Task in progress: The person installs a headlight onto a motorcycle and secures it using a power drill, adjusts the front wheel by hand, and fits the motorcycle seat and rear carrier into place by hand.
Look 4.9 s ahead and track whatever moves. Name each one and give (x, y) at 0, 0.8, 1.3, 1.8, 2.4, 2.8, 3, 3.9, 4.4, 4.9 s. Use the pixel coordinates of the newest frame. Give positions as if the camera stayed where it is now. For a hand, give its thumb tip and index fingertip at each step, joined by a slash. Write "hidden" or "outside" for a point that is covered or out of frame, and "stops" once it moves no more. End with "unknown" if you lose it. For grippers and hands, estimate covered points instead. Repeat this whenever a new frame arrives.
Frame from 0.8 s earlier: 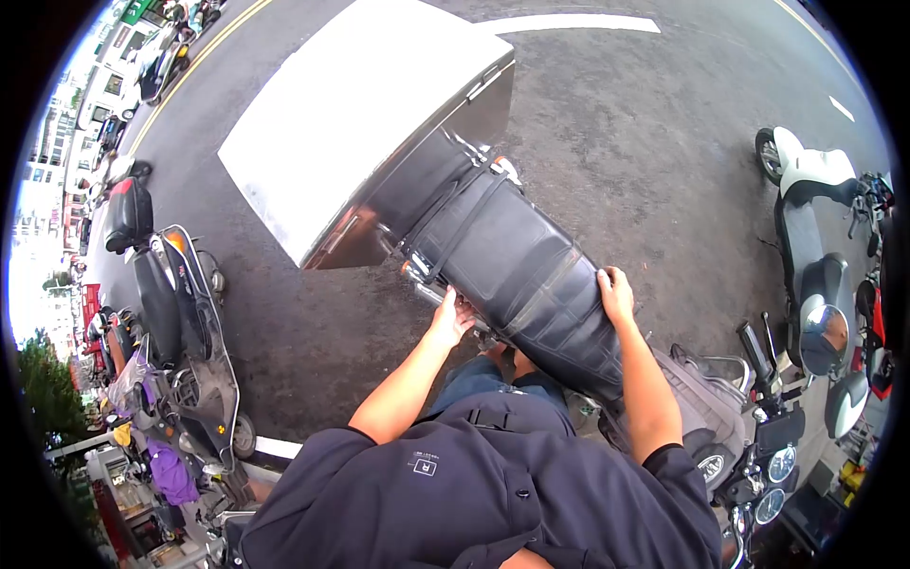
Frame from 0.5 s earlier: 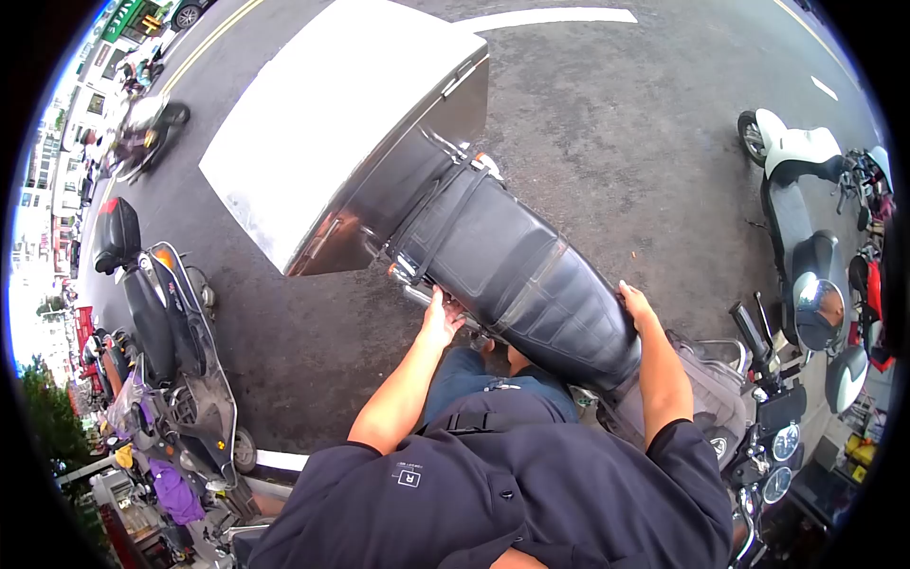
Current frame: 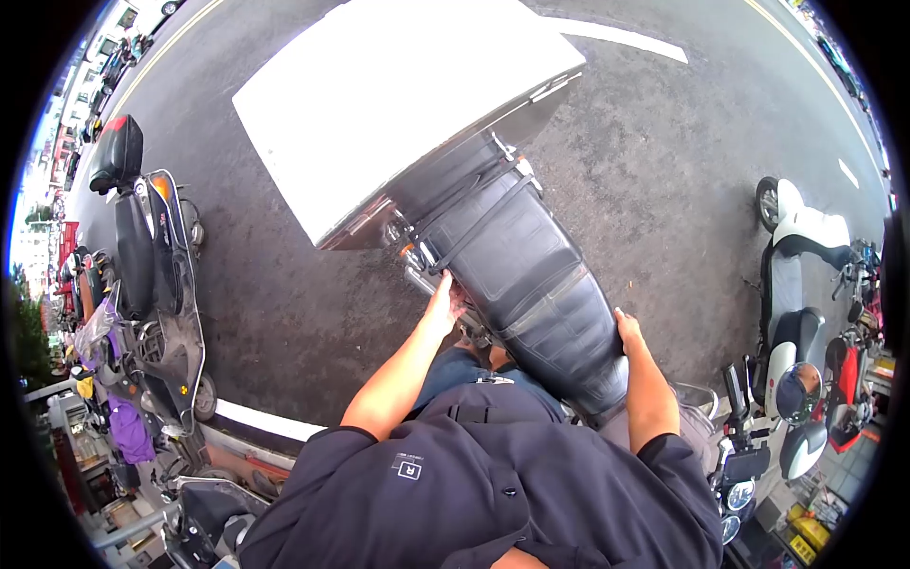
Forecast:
black motorcycle seat: (532, 290) (525, 302) (525, 296) (519, 293) (519, 304) (523, 299) (522, 294) (514, 293) (445, 293) hidden
left hand: (447, 269)/(462, 276) (446, 275)/(454, 281) (438, 249)/(411, 237) (428, 249)/(418, 233) (434, 228)/(418, 221) (433, 234)/(421, 218) (425, 232)/(420, 221) (429, 237)/(423, 220) (414, 253)/(417, 236) (380, 259)/(389, 254)
right hand: (615, 307)/(618, 314) (524, 246)/(526, 223) (513, 222)/(512, 194) (485, 208)/(483, 184) (506, 246)/(502, 218) (522, 217)/(538, 193) (516, 209)/(536, 189) (519, 206)/(536, 189) (413, 27)/(447, 11) (362, 76)/(385, 50)

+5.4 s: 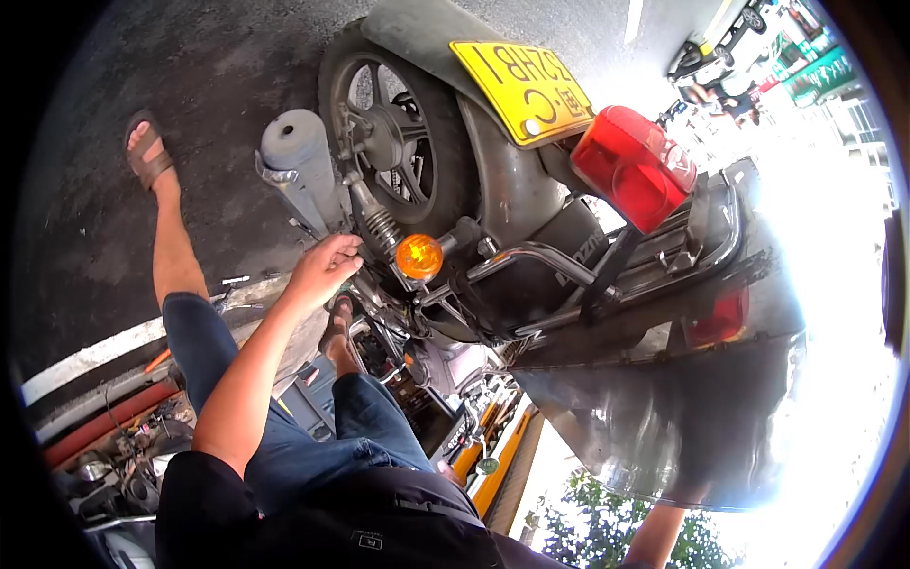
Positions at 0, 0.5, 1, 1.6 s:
left hand: (358, 260)/(357, 241) (348, 253)/(349, 233) (349, 248)/(350, 230) (344, 239)/(347, 225)
right hand: (726, 403)/(731, 388) (727, 414)/(730, 401) (716, 444)/(717, 432) (718, 437)/(717, 426)

